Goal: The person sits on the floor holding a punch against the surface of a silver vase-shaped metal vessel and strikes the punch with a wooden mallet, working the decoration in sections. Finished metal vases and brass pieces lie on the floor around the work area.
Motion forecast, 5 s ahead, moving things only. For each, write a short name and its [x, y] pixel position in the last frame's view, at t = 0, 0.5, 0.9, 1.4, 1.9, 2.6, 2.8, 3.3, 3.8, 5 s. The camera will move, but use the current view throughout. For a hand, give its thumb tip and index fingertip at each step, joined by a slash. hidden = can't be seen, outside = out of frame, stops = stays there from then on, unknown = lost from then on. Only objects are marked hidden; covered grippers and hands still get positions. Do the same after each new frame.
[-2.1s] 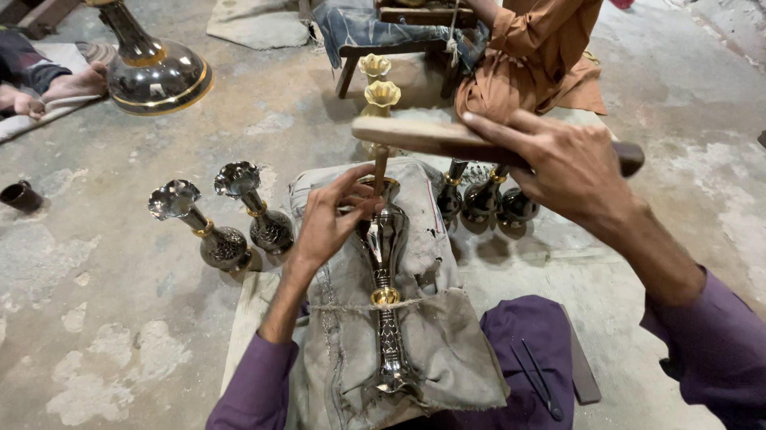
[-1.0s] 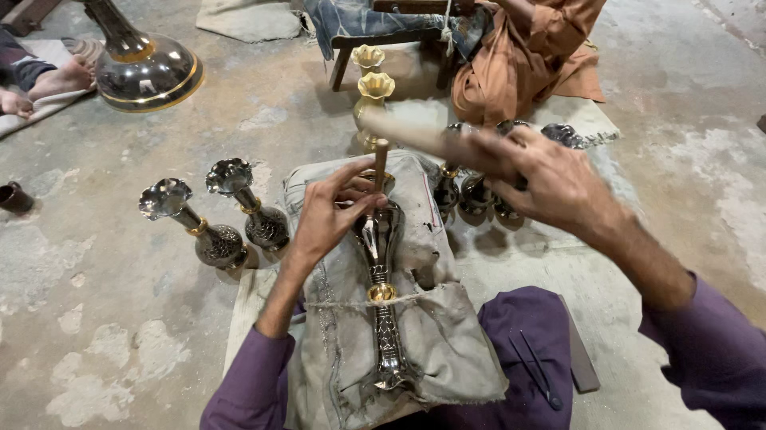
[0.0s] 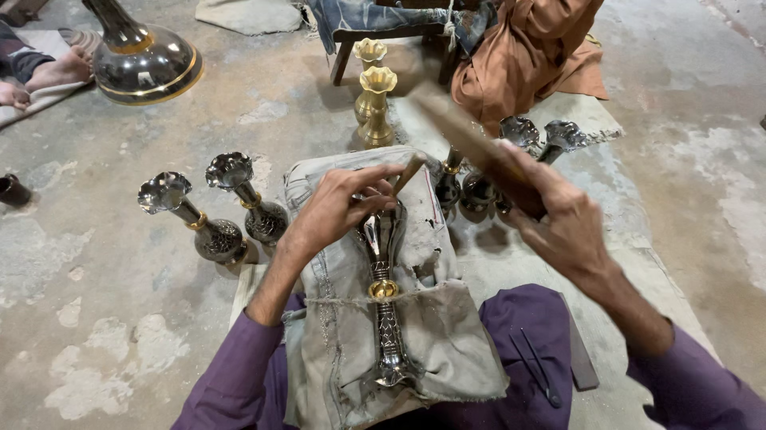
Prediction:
flat wooden mallet: [488, 159] [511, 176] [508, 159] [491, 143] [445, 109] [489, 144] [493, 151] [498, 170] [489, 169] [479, 147]
slim brown punch: [402, 180] [417, 187] [400, 182] [393, 177] [354, 185] [362, 184] [378, 176] [387, 182] [397, 184] [373, 171]
left hand: [391, 203]/[405, 166] [398, 211]/[417, 177] [393, 205]/[404, 167] [391, 200]/[400, 162] [372, 200]/[351, 169] [377, 203]/[360, 172] [386, 199]/[375, 160] [385, 202]/[386, 164] [387, 208]/[395, 172] [386, 191]/[369, 156]
right hand: [512, 207]/[506, 151] [512, 228]/[520, 167] [522, 208]/[527, 147] [517, 193]/[504, 133] [485, 135]/[444, 90] [508, 157]/[466, 108] [516, 177]/[488, 130] [523, 187]/[501, 134] [504, 206]/[506, 147] [465, 221]/[473, 182]

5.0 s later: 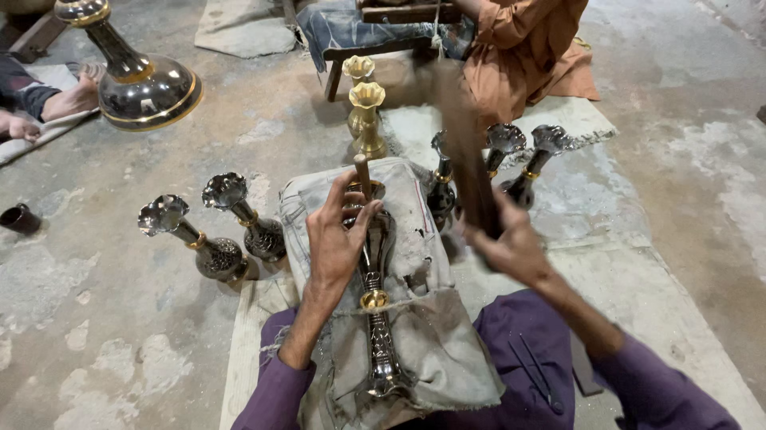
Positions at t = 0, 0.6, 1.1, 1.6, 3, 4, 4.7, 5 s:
flat wooden mallet: [467, 155] [478, 151] [487, 150] [495, 186] [470, 123] [477, 152] [487, 175] [495, 151]
slim brown punch: [365, 184] [373, 182] [383, 181] [402, 182] [365, 181] [355, 198] [380, 187] [389, 189]
left hand: [378, 203]/[360, 170] [382, 201]/[371, 168] [386, 204]/[382, 168] [395, 209]/[400, 171] [379, 198]/[362, 165] [372, 210]/[348, 184] [381, 209]/[376, 172] [383, 213]/[386, 175]
right hand: [458, 229]/[464, 190] [497, 163]/[467, 123] [513, 183]/[487, 133] [508, 216]/[502, 159] [506, 167]/[485, 109] [468, 148]/[431, 120] [493, 189]/[470, 138] [513, 201]/[509, 134]

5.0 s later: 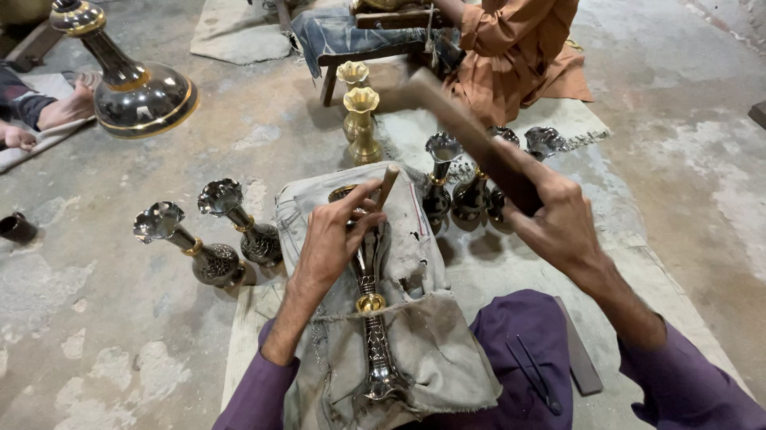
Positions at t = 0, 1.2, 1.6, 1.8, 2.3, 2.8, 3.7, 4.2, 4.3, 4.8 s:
flat wooden mallet: [488, 153] [499, 192] [492, 224] [480, 230] [475, 143] [451, 145] [482, 177] [454, 158] [469, 172] [463, 179]
slim brown punch: [384, 192] [411, 206] [375, 196] [359, 190] [361, 194] [356, 203] [377, 201] [353, 208] [350, 215] [345, 225]
left hand: [379, 216]/[381, 179] [393, 228]/[410, 192] [379, 216]/[381, 178] [371, 214]/[357, 176] [373, 213]/[360, 177] [370, 217]/[352, 187] [374, 223]/[375, 184] [366, 220]/[350, 188] [363, 220]/[344, 191] [361, 223]/[339, 203]
right hand: [508, 203]/[502, 136] [491, 246]/[498, 190] [500, 247]/[487, 192] [491, 248]/[467, 204] [490, 165]/[462, 120] [472, 166]/[438, 133] [503, 200]/[476, 155] [481, 178]/[453, 132] [473, 174]/[439, 139] [448, 183]/[416, 151]

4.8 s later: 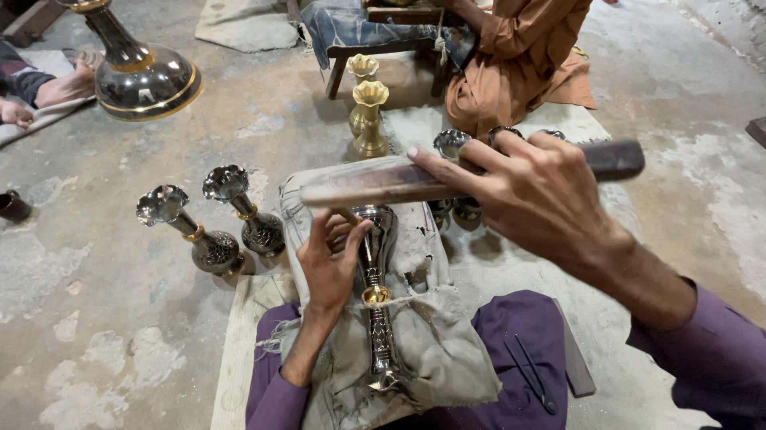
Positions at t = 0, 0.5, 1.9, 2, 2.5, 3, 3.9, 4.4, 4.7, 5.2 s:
flat wooden mallet: [473, 177] [473, 176] [499, 180] [487, 205] [488, 215] [501, 218] [391, 390] [512, 318] [493, 269] [492, 247]
slim brown punch: [349, 217] [362, 207] [395, 204] [398, 203] [407, 211] [397, 211] [342, 284] [328, 218] [382, 170] [419, 190]
left hand: [366, 217]/[345, 195] [369, 223]/[358, 191] [386, 223]/[391, 187] [387, 224]/[394, 188] [394, 231]/[409, 195] [389, 229]/[394, 198] [365, 299]/[344, 276] [344, 237]/[312, 197] [386, 194]/[382, 148] [404, 210]/[419, 182]
right hand: [457, 180]/[427, 146] [483, 191]/[472, 143] [500, 219]/[510, 165] [499, 229]/[500, 177] [493, 234]/[506, 188] [499, 240]/[508, 196] [424, 385]/[399, 357] [453, 345]/[464, 328] [444, 333]/[453, 323] [481, 284]/[492, 256]

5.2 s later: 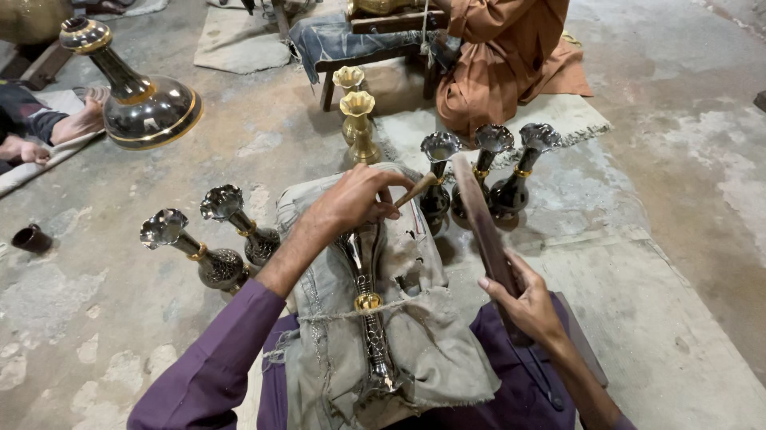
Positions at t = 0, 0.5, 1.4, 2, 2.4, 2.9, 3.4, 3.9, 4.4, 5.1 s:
flat wooden mallet: [491, 245] [499, 240] [492, 247] [506, 233] [505, 229] [517, 227] [474, 272] [466, 269] [489, 243] [506, 243]
slim brown punch: [412, 193] [418, 197] [417, 201] [416, 201] [415, 203] [413, 205] [385, 169] [412, 199] [418, 205] [424, 214]
left hand: [398, 215]/[412, 186] [400, 219]/[418, 189] [399, 222]/[414, 193] [400, 222]/[415, 193] [399, 224]/[415, 194] [397, 227]/[413, 194] [385, 198]/[385, 163] [398, 218]/[413, 190] [401, 228]/[418, 196] [401, 230]/[423, 204]
right hand: [482, 283]/[492, 253] [476, 272]/[489, 237] [482, 274]/[493, 250] [485, 273]/[498, 250] [488, 273]/[502, 250] [495, 270]/[509, 246] [480, 298]/[486, 263] [476, 302]/[471, 254] [487, 280]/[496, 243] [499, 289]/[503, 265]

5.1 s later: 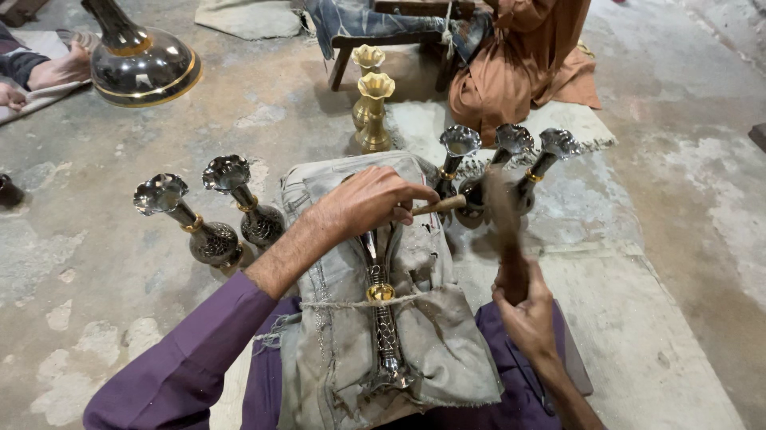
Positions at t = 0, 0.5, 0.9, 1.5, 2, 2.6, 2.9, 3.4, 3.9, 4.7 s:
flat wooden mallet: [509, 245] [520, 248] [510, 249] [502, 249] [503, 232] [512, 222] [529, 202] [507, 158] [463, 114] [484, 126]
slim brown punch: [434, 208] [431, 209] [429, 210] [420, 211] [402, 185] [421, 181] [423, 183] [405, 170] [377, 171] [366, 177]
left hand: [410, 222]/[435, 197] [405, 220]/[430, 197] [408, 220]/[433, 200] [402, 220]/[428, 197] [394, 201]/[407, 174] [407, 202]/[422, 172] [409, 204]/[423, 177] [401, 195]/[406, 162] [389, 189]/[375, 157] [382, 190]/[364, 168]
right hand: [497, 290]/[503, 267] [497, 290]/[507, 265] [504, 294]/[509, 271] [509, 286]/[519, 267] [508, 284]/[517, 249] [493, 276]/[502, 244] [517, 252]/[536, 207] [522, 207]/[523, 147] [512, 155]/[487, 98] [486, 131]/[453, 91]

